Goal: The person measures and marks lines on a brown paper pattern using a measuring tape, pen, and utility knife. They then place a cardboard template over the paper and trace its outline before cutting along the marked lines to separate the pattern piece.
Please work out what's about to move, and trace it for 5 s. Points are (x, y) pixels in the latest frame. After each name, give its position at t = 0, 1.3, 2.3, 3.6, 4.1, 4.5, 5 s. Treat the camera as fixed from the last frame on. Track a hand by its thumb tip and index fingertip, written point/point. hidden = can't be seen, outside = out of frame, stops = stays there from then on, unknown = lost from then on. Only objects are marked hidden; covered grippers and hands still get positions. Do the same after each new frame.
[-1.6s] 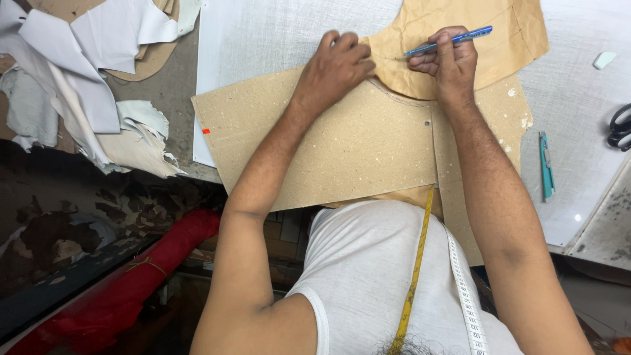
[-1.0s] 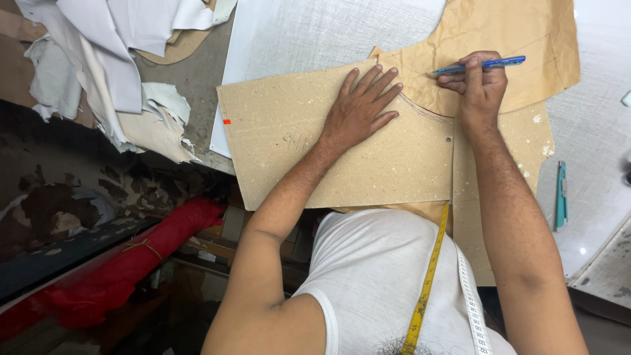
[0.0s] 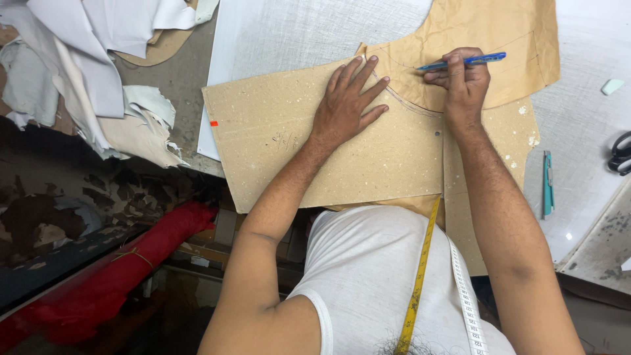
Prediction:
curved brown paper pattern piece: (475, 45) (477, 54) (482, 51) (462, 59) (397, 102) (392, 102) (392, 102)
blue pen: (461, 62) (457, 60) (447, 65) (452, 128) (409, 120) (376, 94) (381, 98)
left hand: (387, 110)/(386, 80) (402, 74)/(388, 66) (394, 91)/(386, 79) (406, 133)/(402, 104) (351, 117)/(335, 82) (353, 122)/(335, 84) unknown
right hand: (455, 54)/(449, 58) (453, 52)/(443, 57) (434, 60)/(430, 65) (432, 131)/(439, 106) (393, 116)/(385, 111) (362, 100)/(356, 92) (369, 104)/(366, 98)

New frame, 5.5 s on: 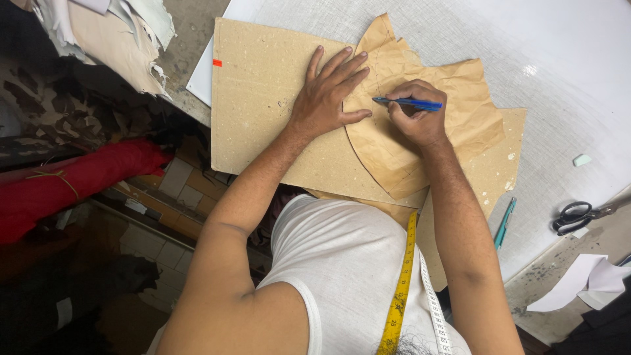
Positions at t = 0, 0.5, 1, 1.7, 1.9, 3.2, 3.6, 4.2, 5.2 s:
curved brown paper pattern piece: (417, 111) (417, 111) (417, 111) (429, 118) (446, 103) (464, 35) (451, 1) hidden (630, 128)
blue pen: (407, 103) (409, 98) (412, 94) (455, 173) (472, 199) (457, 307) (492, 279) (599, 194) outside
large cardboard template with red tag: (317, 112) (317, 112) (317, 112) (317, 112) (317, 112) (324, 117) (311, 104) outside outside
narrow cardboard template with white spots: (470, 195) (470, 195) (470, 195) (470, 195) (470, 195) (451, 200) (490, 207) (437, 53) outside
right hand: (394, 105)/(392, 99) (396, 98)/(392, 91) (397, 92)/(395, 85) (428, 164)/(428, 150) (441, 187)/(444, 174) (442, 284)/(447, 291) (498, 299)/(496, 290) (554, 155)/(550, 146) (595, 189)/(593, 170)

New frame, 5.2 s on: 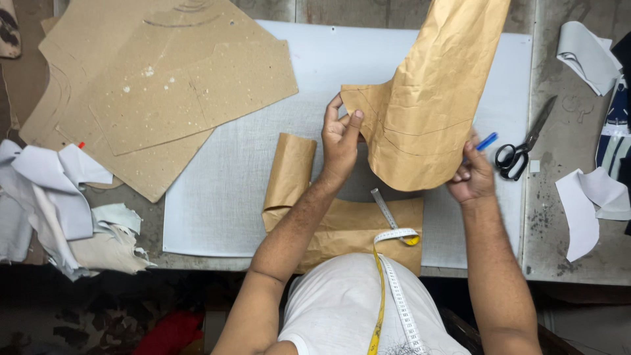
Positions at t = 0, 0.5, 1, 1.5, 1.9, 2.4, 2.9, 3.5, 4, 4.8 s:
curved brown paper pattern piece: (434, 94) (406, 116) (403, 108) stops
blue pen: (483, 145) (513, 145) (532, 160) (538, 153) stops
teal utility knife: (459, 202) (459, 202) (459, 202) (469, 185) (480, 181) (475, 175) (463, 171) stops
printed sheet with navy jacket pictures: (617, 123) (617, 123) (617, 123) (617, 123) (617, 123) (617, 123) (617, 123) (617, 123) (617, 123) (629, 80)
left hand: (359, 112)/(349, 91) (339, 137)/(326, 117) (345, 143)/(331, 128) (349, 138)/(341, 121) (346, 140)/(337, 124) (340, 143)/(333, 127) (332, 144)/(324, 127) stops
right hand: (461, 139)/(453, 128) (503, 151)/(507, 142) (528, 170)/(542, 154) (464, 193)/(472, 183) (476, 186)/(481, 175) (475, 176)/(477, 165) (542, 86)/(580, 75) (531, 88)/(576, 76) (537, 81)/(578, 76) (535, 59)/(566, 64)

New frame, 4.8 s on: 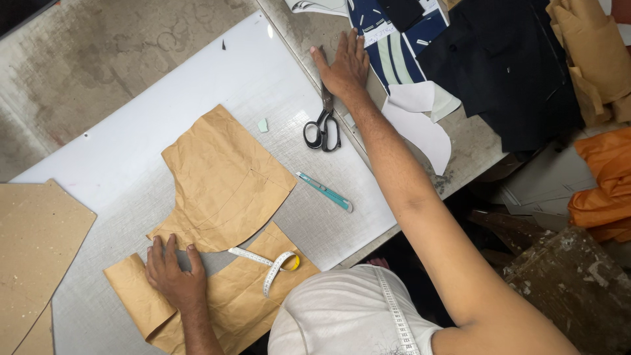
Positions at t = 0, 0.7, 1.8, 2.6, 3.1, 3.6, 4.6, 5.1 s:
teal utility knife: (324, 191) (324, 191) (324, 191) (324, 191) (325, 189) (338, 187) (338, 169) (256, 198)
printed sheet with navy jacket pictures: (396, 28) (389, 35) (384, 13) (385, 63) stops
left hand: (190, 248)/(172, 238) (191, 250)/(174, 239) (193, 250)/(175, 240) (189, 245)/(172, 234) (191, 244)/(172, 234) (203, 240)/(182, 232) (215, 240)/(179, 238) (210, 239)/(185, 236)
right hand: (314, 52)/(345, 35) (301, 47)/(330, 26) (325, 37)/(355, 15) (322, 116)/(324, 95) (326, 196)/(321, 194) (338, 190)/(335, 184) (336, 175)/(334, 164) (254, 204)/(241, 190)

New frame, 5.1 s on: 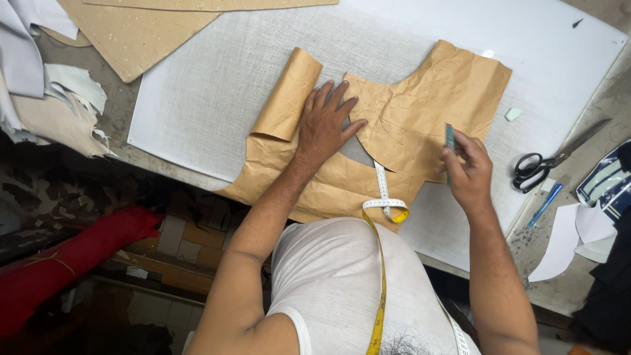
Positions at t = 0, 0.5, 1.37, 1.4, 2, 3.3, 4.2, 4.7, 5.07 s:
teal utility knife: (450, 148) (372, 86) (371, 88) (371, 87) (383, 90) (401, 118) (387, 102) stops
left hand: (365, 124)/(353, 97) (367, 121)/(348, 91) (359, 108)/(347, 92) (358, 108)/(347, 92) (360, 108)/(349, 92) (364, 119)/(361, 105) (370, 129)/(358, 101) stops
right hand: (445, 150)/(449, 129) (370, 92)/(361, 77) (367, 96)/(359, 85) (367, 96)/(359, 85) (381, 94)/(374, 88) (400, 127)/(401, 103) (387, 109)/(386, 91) stops

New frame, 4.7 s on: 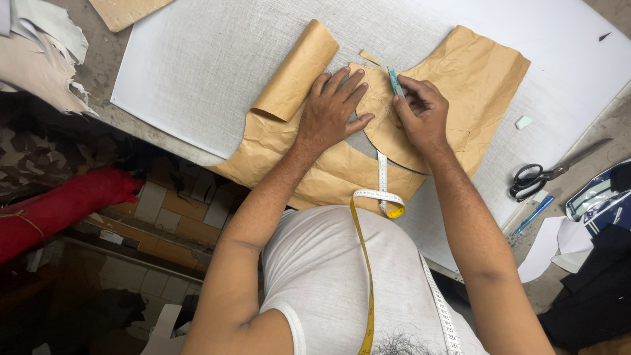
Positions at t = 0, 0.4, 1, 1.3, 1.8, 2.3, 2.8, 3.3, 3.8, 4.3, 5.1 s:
teal utility knife: (397, 89) (395, 90) (391, 89) (393, 88) (395, 90) (408, 93) (388, 87) (386, 87) (378, 85) stops
left hand: (372, 116)/(362, 86) (373, 116)/(362, 86) (370, 115)/(361, 85) (372, 115)/(360, 86) (372, 116)/(360, 86) (373, 120)/(360, 82) (370, 123)/(361, 78) (371, 124)/(360, 78) (371, 125)/(359, 78) stops
right hand: (397, 97)/(399, 79) (396, 98)/(398, 79) (392, 98)/(394, 78) (393, 98)/(395, 78) (395, 99)/(397, 79) (406, 103)/(411, 82) (384, 95)/(386, 73) (383, 94)/(385, 77) (375, 92)/(376, 76) stops

